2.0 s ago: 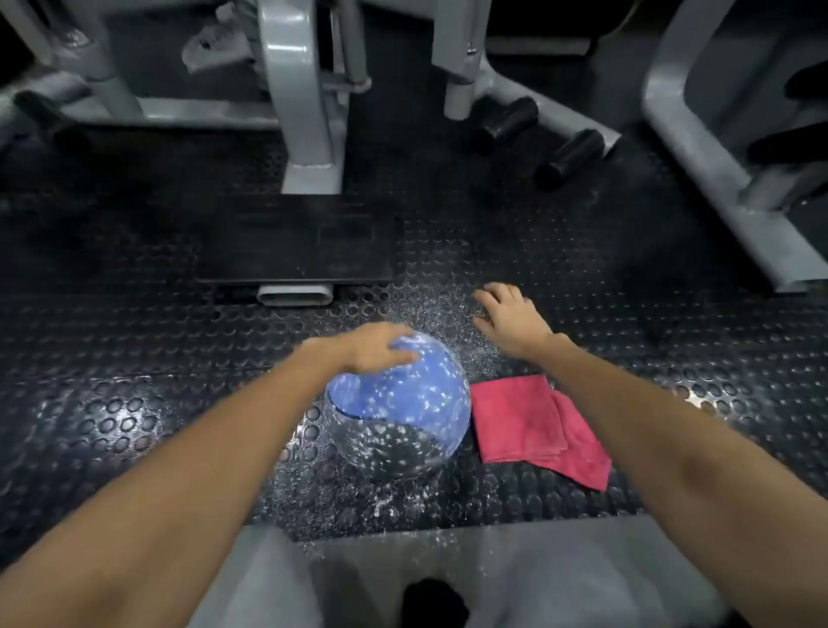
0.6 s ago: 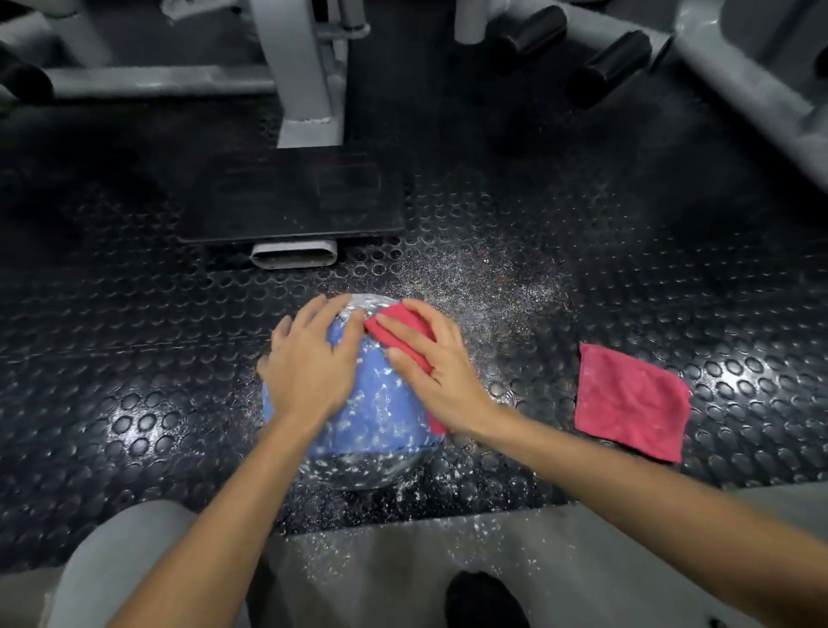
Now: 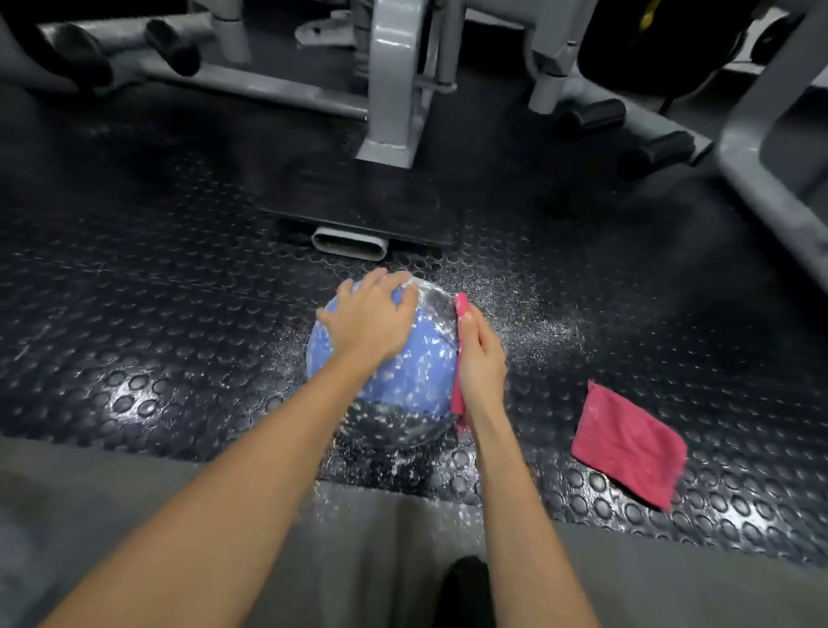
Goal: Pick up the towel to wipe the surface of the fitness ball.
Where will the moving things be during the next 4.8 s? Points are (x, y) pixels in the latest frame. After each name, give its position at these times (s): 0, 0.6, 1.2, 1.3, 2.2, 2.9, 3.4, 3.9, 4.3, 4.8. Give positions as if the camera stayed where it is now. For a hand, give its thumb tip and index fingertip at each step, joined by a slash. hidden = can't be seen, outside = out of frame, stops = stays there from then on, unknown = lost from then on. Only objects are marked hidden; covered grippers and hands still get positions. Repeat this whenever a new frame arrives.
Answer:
blue and black fitness ball: (387, 360) (403, 363) (389, 358) (386, 358) (383, 359) (381, 358) (385, 360) stops
pink towel: (461, 356) (521, 368) (466, 326) (453, 316) (433, 314) (459, 342) (440, 295) (388, 257) (406, 284) (412, 289)
left hand: (411, 281)/(406, 267) (414, 285)/(406, 273) (397, 273)/(393, 266) (393, 271)/(393, 264) (382, 278)/(383, 267) (381, 280)/(384, 267) (385, 284)/(388, 269) (378, 287)/(372, 267) (367, 284)/(368, 266) (369, 289)/(375, 272)
right hand: (462, 312)/(461, 301) (444, 323)/(449, 308) (430, 307)/(435, 294) (408, 312)/(413, 294) (421, 336)/(428, 316) (471, 327)/(467, 313) (438, 304)/(436, 294) (388, 270)/(389, 264) (414, 299)/(413, 291) (406, 302)/(406, 301)

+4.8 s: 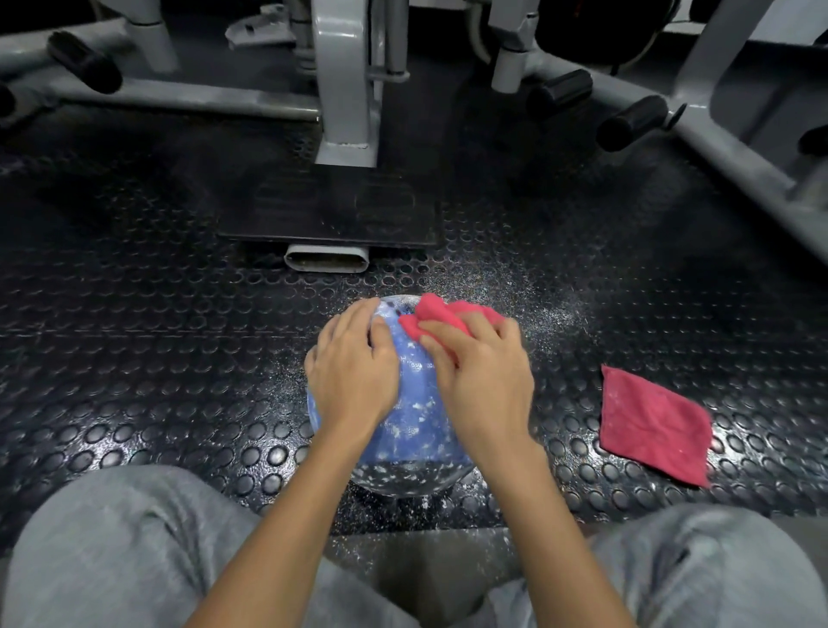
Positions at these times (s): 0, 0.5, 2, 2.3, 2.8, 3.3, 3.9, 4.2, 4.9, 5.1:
blue and black fitness ball: (404, 395) (405, 397) (382, 399) stops
pink towel: (450, 321) (500, 386) (461, 368) (499, 361) (479, 368) (466, 353) (433, 325) (476, 358) (436, 321) (476, 355)
left hand: (374, 314)/(374, 292) (363, 316)/(367, 292) (342, 303)/(360, 304) (319, 306)/(323, 291) (335, 310)/(335, 295) (334, 312)/(334, 297) (336, 309)/(336, 293) stops
right hand: (425, 326)/(420, 323) (503, 348)/(498, 338) (449, 378)/(442, 359) (500, 327)/(499, 300) (466, 345)/(456, 327) (449, 335)/(436, 322) (422, 330)/(406, 321) (463, 337)/(452, 322) (423, 330)/(411, 317) (465, 330)/(454, 318)

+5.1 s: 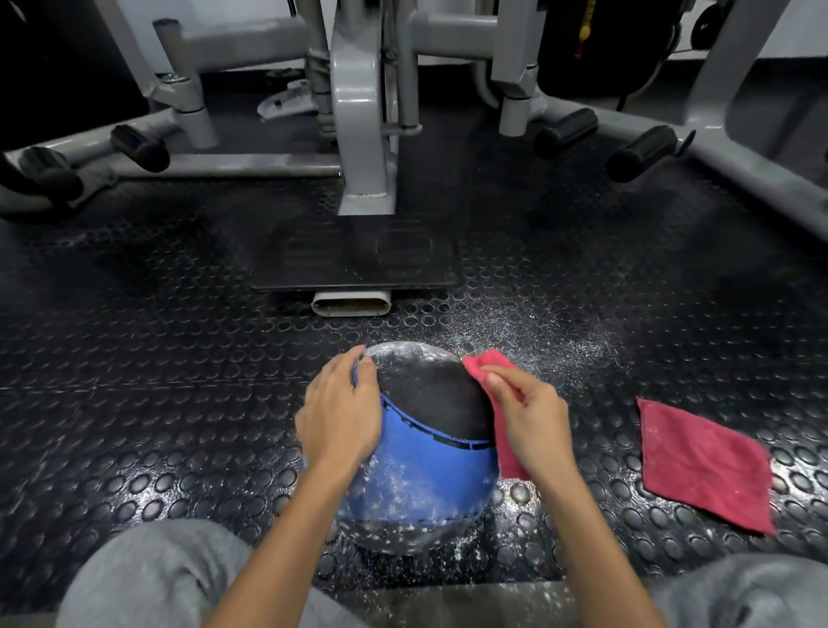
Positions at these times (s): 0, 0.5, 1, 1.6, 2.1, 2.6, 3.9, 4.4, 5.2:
blue and black fitness ball: (402, 445) (404, 449) (410, 447) (430, 457) (435, 458) (435, 456) (426, 456) (421, 446) (402, 436)
pink towel: (498, 395) (481, 391) (496, 376) (453, 344) (445, 343) (452, 348) (494, 403) (480, 379) (506, 444)
left hand: (361, 354)/(360, 339) (363, 362)/(362, 342) (364, 355)/(366, 336) (410, 376)/(400, 347) (405, 372)/(399, 346) (412, 369)/(403, 342) (393, 356)/(391, 338) (401, 356)/(394, 333) (359, 339)/(369, 330)
right hand: (485, 370)/(474, 359) (475, 376)/(461, 367) (485, 385)/(473, 368) (422, 343)/(418, 344) (430, 337)/(422, 332) (448, 339)/(435, 335) (482, 417)/(465, 405) (468, 389)/(448, 378) (499, 418)/(497, 400)

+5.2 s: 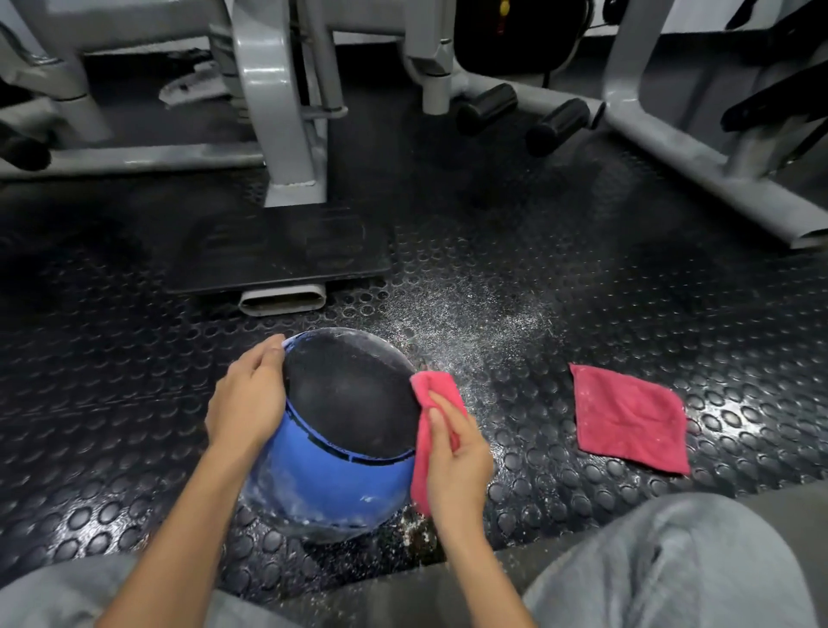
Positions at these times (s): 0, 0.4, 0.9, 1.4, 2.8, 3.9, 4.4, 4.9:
blue and black fitness ball: (333, 434) (331, 428) (330, 428) (334, 430) (344, 455) (360, 458) stops
pink towel: (435, 427) (417, 412) (429, 422) (437, 418) (381, 359) (422, 366) (421, 362) (414, 354)
left hand: (274, 339)/(289, 327) (273, 337)/(299, 336) (268, 343)/(290, 359) (273, 344)/(304, 357) (310, 385)/(310, 355) (348, 388)/(343, 353) (338, 376)/(342, 344) (338, 374)/(345, 340)
right hand: (428, 402)/(421, 385) (405, 447)/(398, 413) (430, 395)/(430, 368) (434, 369)/(429, 368) (365, 357)/(362, 352) (398, 328)/(397, 323) (385, 325)/(387, 324) (383, 328)/(390, 329)

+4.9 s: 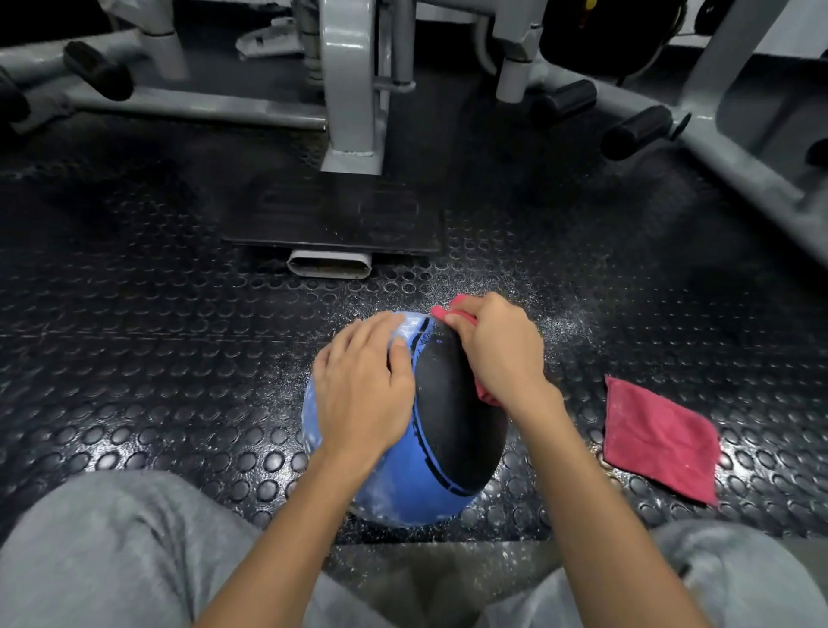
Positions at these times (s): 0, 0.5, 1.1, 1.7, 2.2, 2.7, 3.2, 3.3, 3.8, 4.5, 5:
blue and black fitness ball: (405, 418) (397, 409) (364, 387) (355, 389) (340, 394) (343, 395) (350, 395) (352, 395) (368, 418) (414, 448) (413, 438)
pink towel: (468, 334) (476, 392) (441, 339) (399, 384) (419, 375) (427, 377) (438, 371) (442, 371) (467, 396) (521, 452) (511, 419)
left hand: (399, 340)/(404, 309) (370, 308)/(385, 297) (323, 287)/(328, 281) (305, 293)/(317, 285) (279, 305)/(294, 296) (266, 318)/(276, 305) (268, 321)/(272, 308) (271, 320)/(273, 307) (328, 364)/(319, 336) (385, 343)/(377, 322) (382, 334)/(377, 316)
right hand: (443, 304)/(447, 306) (471, 365)/(462, 353) (415, 351)/(412, 324) (367, 432)/(354, 406) (382, 372)/(390, 336) (420, 347)/(407, 325) (413, 319)/(408, 306) (422, 318)/(415, 308) (447, 347)/(433, 334) (518, 408)/(510, 387) (501, 373)/(490, 356)

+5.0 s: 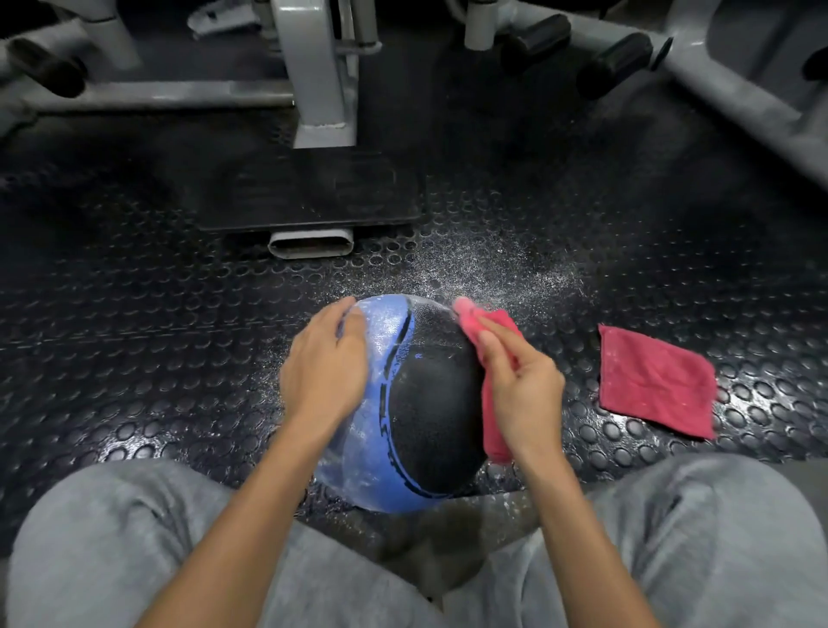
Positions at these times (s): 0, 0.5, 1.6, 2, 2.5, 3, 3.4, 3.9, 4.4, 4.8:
blue and black fitness ball: (399, 403) (396, 407) (413, 402) (378, 402) (347, 397) (364, 402) (368, 410) (364, 416) (378, 419) (399, 416)
pink towel: (492, 373) (476, 367) (522, 398) (464, 385) (418, 327) (432, 324) (422, 314) (419, 321) (445, 351) (472, 371)
left hand: (354, 303)/(351, 287) (346, 313)/(345, 294) (379, 303)/(373, 283) (376, 305)/(361, 297) (308, 299)/(305, 287) (341, 305)/(331, 286) (331, 315)/(343, 295) (328, 334)/(341, 304) (357, 328)/(379, 299) (383, 316)/(386, 294)
right hand: (478, 329)/(466, 313) (465, 335)/(448, 320) (517, 348)/(510, 331) (453, 355)/(448, 334) (363, 318)/(351, 314) (393, 323)/(383, 316) (401, 320)/(386, 320) (393, 332)/(382, 330) (420, 328)/(428, 288) (443, 327)/(439, 313)

